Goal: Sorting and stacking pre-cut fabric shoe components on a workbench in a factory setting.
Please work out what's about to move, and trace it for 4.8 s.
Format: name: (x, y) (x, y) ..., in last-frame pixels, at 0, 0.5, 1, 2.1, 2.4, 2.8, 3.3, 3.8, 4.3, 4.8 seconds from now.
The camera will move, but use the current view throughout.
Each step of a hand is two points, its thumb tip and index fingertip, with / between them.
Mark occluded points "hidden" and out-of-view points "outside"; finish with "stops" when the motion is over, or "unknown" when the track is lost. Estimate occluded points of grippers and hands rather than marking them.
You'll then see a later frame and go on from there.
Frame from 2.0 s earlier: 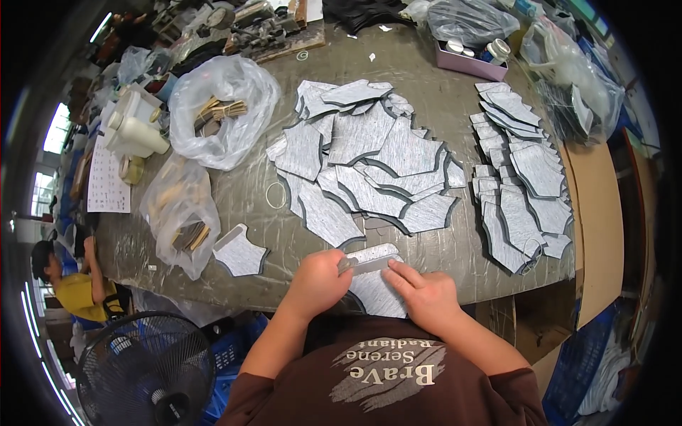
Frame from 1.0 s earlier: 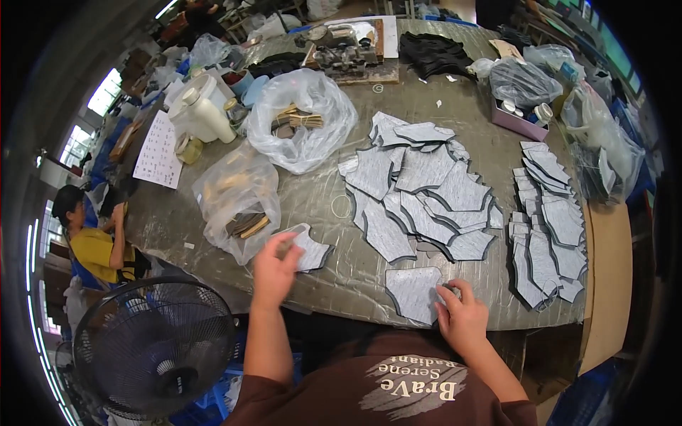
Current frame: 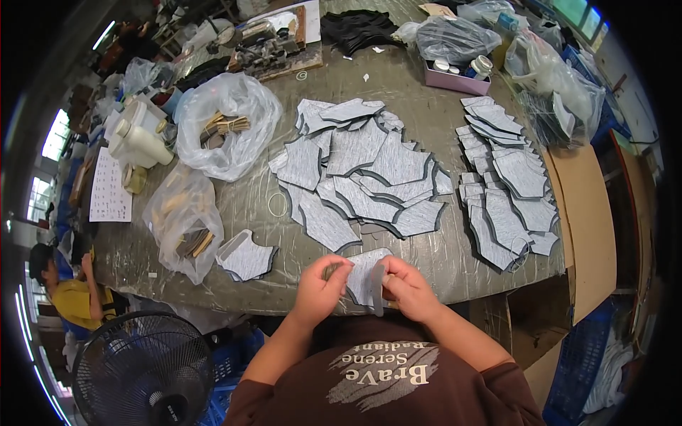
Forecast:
grey fabric shoe panel: (364, 277) (364, 277) (369, 279) (369, 280) (368, 280) (257, 258) stops
grey fabric shoe panel: (328, 226) (328, 226) (328, 226) (328, 226) (328, 226) (324, 222) (360, 276) (372, 274) stops
dark grey adhesive strip: (377, 288) (349, 261) (363, 261) (364, 259) (364, 259) (242, 242) (240, 237) stops
dark grey adhesive strip: hidden hidden hidden hidden hidden hidden hidden (362, 288) (374, 288) (352, 265)
bundle of paper-backed strips: (329, 272) (310, 277) (321, 264) (333, 259) (337, 262) (220, 258) (328, 291) (353, 293) (346, 293) (310, 273)
yellow backing paper scraps: (386, 281) (431, 277) hidden hidden hidden hidden hidden hidden (392, 303) (421, 275)
left hand: (354, 275)/(354, 270) (327, 269)/(321, 265) (340, 267)/(336, 264) (340, 265)/(334, 262) (335, 267)/(328, 261) (227, 259)/(222, 254) (337, 287)/(347, 266) (364, 300)/(370, 272) (359, 288)/(363, 271) (333, 277)/(327, 273)
right hand: (379, 279)/(378, 286) (423, 255)/(428, 254) (385, 283)/(383, 275) (391, 284)/(385, 273) (387, 281)/(387, 270) (347, 272)/(346, 252) (390, 313)/(386, 306) (370, 292)/(370, 292) (380, 281)/(378, 284) (415, 255)/(420, 255)

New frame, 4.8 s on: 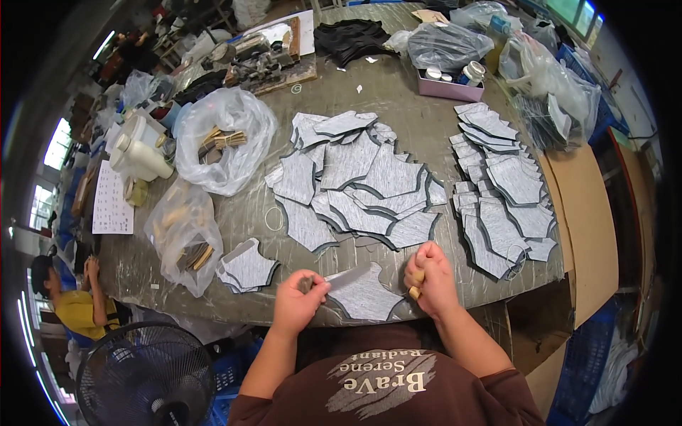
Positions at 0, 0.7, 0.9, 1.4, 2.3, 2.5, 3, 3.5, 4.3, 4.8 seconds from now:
grey fabric shoe panel: (364, 294) (361, 290) (360, 291) (358, 293) (245, 251) stops
dark grey adhesive strip: (347, 277) (353, 275) (353, 276) (354, 273) (230, 241) stops
dark grey adhesive strip: hidden hidden hidden hidden hidden hidden hidden hidden (352, 296) (368, 302)
bundle of paper-backed strips: (306, 285) (312, 280) (312, 279) (325, 275) (290, 290) (299, 292) (297, 302) (319, 300) (341, 302) (332, 301)
yellow backing paper scraps: (416, 285) hidden hidden hidden hidden hidden hidden hidden hidden (378, 305)
left hand: (329, 289)/(323, 285) (331, 283)/(325, 282) (330, 283)/(324, 283) (329, 277)/(323, 272) (295, 272)/(297, 267) (305, 273)/(308, 269) (290, 273)/(302, 272) (330, 296)/(336, 279) (354, 308)/(359, 288) (342, 287)/(348, 275)
right hand: (410, 266)/(414, 266) (383, 300)/(376, 290) (383, 301)/(377, 292) (383, 296)/(381, 289) (381, 238)/(382, 210) (392, 217)/(388, 200) (388, 214)/(388, 210) (369, 308)/(368, 300) (362, 299)/(360, 299) (369, 284)/(369, 287)

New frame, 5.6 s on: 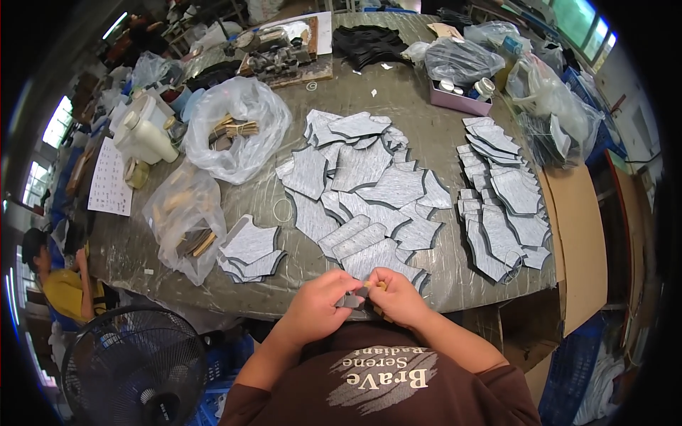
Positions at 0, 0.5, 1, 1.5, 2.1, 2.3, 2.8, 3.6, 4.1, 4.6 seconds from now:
grey fabric shoe panel: (384, 267) (382, 279) (365, 289) (366, 291) (365, 292) (365, 291) (326, 282) (262, 260) stops
dark grey adhesive strip: (353, 299) (333, 276) (357, 271) (363, 271) (361, 270) (363, 269) (310, 265) (250, 244) stops
bundle of paper-backed strips: (343, 301) (293, 291) (310, 284) (320, 274) (331, 269) (336, 268) (269, 282) (352, 289) (335, 286) (328, 271)
yellow backing paper scraps: (375, 288) (394, 284) (411, 280) (412, 281) (413, 281) (413, 280) hidden hidden (379, 309) (385, 305)
left hand: (351, 301)/(356, 290) (306, 274)/(303, 269) (328, 277)/(327, 272) (339, 274)/(336, 272) (339, 274)/(334, 272) (337, 273)/(333, 268) (284, 278)/(280, 274) (373, 310)/(359, 256) (347, 282)/(347, 274) (360, 293)/(360, 284)
right hand: (364, 289)/(370, 293) (397, 258)/(400, 251) (381, 301)/(374, 289) (379, 301)/(374, 291) (378, 301)/(374, 290) (377, 300)/(376, 285) (376, 299)/(384, 272) (357, 290)/(360, 289) (367, 283)/(368, 291) (375, 285)/(371, 290)

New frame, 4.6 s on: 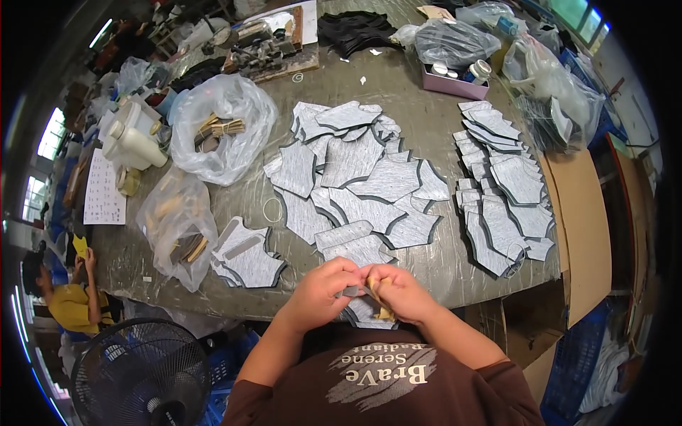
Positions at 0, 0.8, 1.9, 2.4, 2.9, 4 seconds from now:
grey fabric shoe panel: (357, 251) (354, 268) (354, 267) (260, 260) stops
grey fabric shoe panel: (343, 234) (343, 234) (343, 234) (349, 249) (362, 241) (361, 250)
grey fabric shoe panel: (367, 313) (367, 313) (367, 313) (367, 313) (362, 296) (370, 285)
dark grey adhesive strip: (355, 291) (350, 247) (351, 246) (240, 246) stops
bundle of paper-backed strips: (322, 271) (313, 251) (323, 248) (218, 267) hidden (311, 292)
yellow backing paper scraps: (382, 304) hidden hidden hidden (410, 265) hidden
left hand: (355, 293)/(355, 283) (326, 252)/(326, 253) (323, 252)/(320, 245) (227, 262)/(224, 256) (361, 321)/(364, 297) (330, 282)/(332, 260)
right hand: (370, 283)/(367, 289) (368, 274)/(370, 265) (372, 274)/(374, 266) (370, 278)/(378, 259) (391, 255)/(389, 245) (395, 287)/(399, 275)

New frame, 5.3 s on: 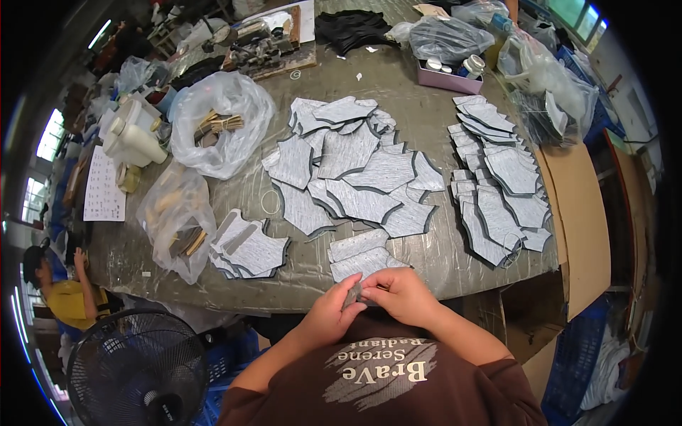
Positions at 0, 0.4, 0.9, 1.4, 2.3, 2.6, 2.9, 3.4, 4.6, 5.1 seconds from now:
grey fabric shoe panel: (364, 264) (364, 264) (364, 264) (364, 264) (370, 279) stops
dark grey adhesive strip: (355, 293) (357, 291) (357, 294) (358, 301) (350, 258) (361, 261) stops
bundle of paper-backed strips: (348, 300) (353, 298) (352, 300) (348, 305) (307, 268) (319, 262) (319, 259) (314, 261) (320, 258) (334, 258)
left hand: (360, 307)/(356, 277) (364, 303)/(357, 270) (367, 303)/(368, 276) (359, 305)/(360, 292) (325, 271)/(322, 270) (337, 266)/(336, 266) (336, 267)/(335, 267) (332, 265)/(330, 266) (336, 265)/(334, 267) (334, 266)/(329, 261)
right hand: (364, 293)/(362, 292) (365, 292)/(365, 291) (365, 292)/(364, 294) (367, 293)/(367, 298) (392, 271)/(393, 261) (382, 281)/(383, 276) (383, 282)/(383, 275) (382, 281)/(383, 276) (382, 280)/(383, 277) (381, 280)/(384, 271)

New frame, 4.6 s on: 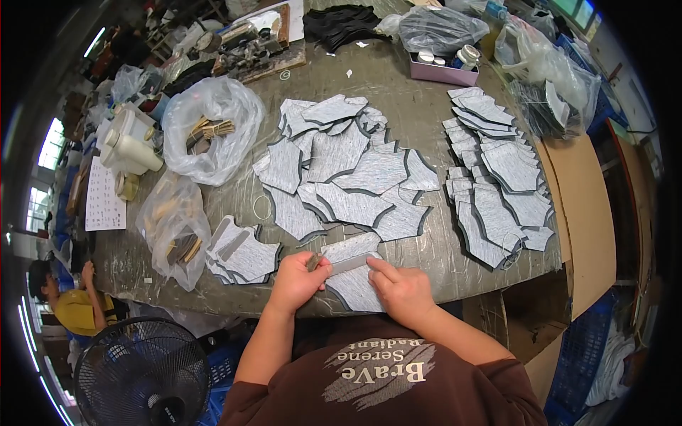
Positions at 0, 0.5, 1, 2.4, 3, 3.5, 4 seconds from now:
grey fabric shoe panel: (351, 245) (351, 245) (356, 267) (350, 259) (350, 259) (350, 259) (352, 278)
grey fabric shoe panel: (357, 285) (358, 285) (290, 275) (257, 269) stops
dark grey adhesive strip: (350, 264) (354, 261) (270, 260) (243, 252) stops
dark grey adhesive strip: hidden hidden hidden (349, 285) (362, 305) (350, 259) (350, 255)
bundle of paper-backed strips: (313, 262) (327, 261) (236, 278) (344, 293) (330, 288) (307, 264) (308, 260)
yellow backing paper scraps: hidden hidden hidden hidden (372, 306) (387, 272) hidden
left hand: (329, 268)/(328, 270) (327, 269)/(323, 265) (253, 274)/(248, 271) (368, 306)/(356, 263) (346, 284)/(343, 274) (324, 262)/(320, 264) (327, 258)/(323, 261)
right hand: (376, 283)/(377, 280) (376, 283)/(378, 274) (375, 285)/(377, 271) (357, 288)/(354, 289) (364, 282)/(362, 284) (376, 272)/(382, 263) (374, 281)/(369, 271)

